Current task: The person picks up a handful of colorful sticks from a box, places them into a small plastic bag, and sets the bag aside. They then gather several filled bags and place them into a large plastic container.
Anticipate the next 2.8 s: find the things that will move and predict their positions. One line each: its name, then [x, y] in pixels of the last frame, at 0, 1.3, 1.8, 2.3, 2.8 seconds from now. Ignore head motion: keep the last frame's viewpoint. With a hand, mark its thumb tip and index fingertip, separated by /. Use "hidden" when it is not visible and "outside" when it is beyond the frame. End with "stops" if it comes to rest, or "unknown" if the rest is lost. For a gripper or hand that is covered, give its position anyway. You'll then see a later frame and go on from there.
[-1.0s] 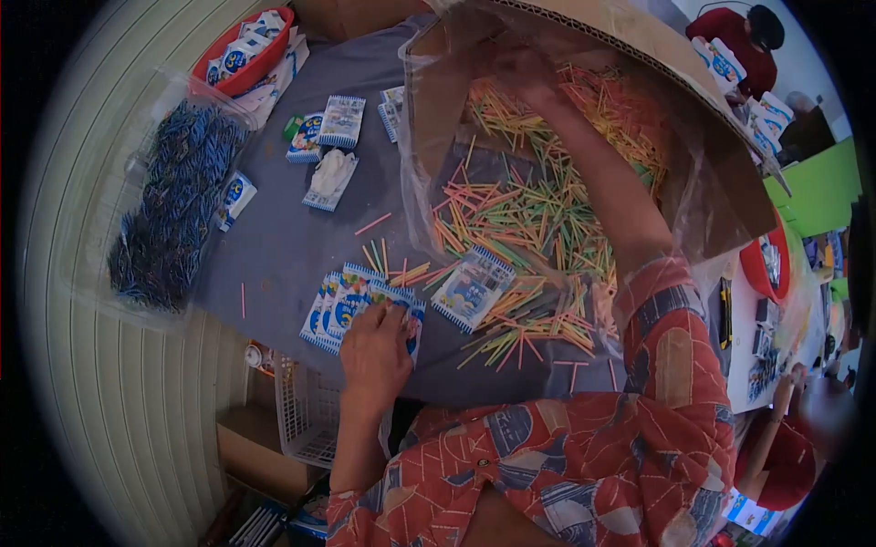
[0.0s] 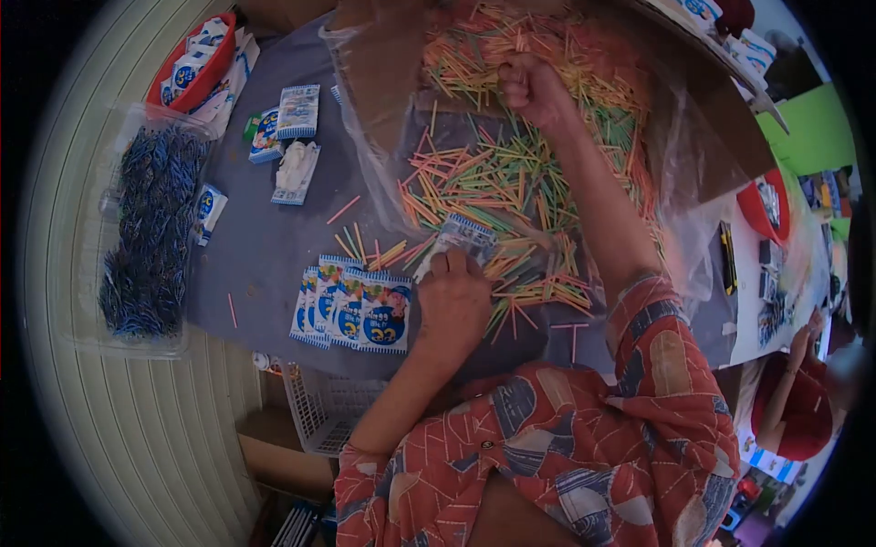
handful of colorful sticks: [517, 66] [529, 242] [538, 251] [518, 249] [481, 256]
small clear and blue plastic bag: [457, 248] [473, 264] [477, 268] [473, 256] [470, 257]
left hand: [479, 282]/[464, 268] [468, 287]/[461, 276] [461, 285]/[455, 277] [475, 271]/[470, 254] [466, 288]/[462, 267]
right hand: [507, 49]/[508, 56] [526, 220]/[472, 236] [538, 226]/[480, 236] [503, 246]/[454, 211] [493, 259]/[439, 215]

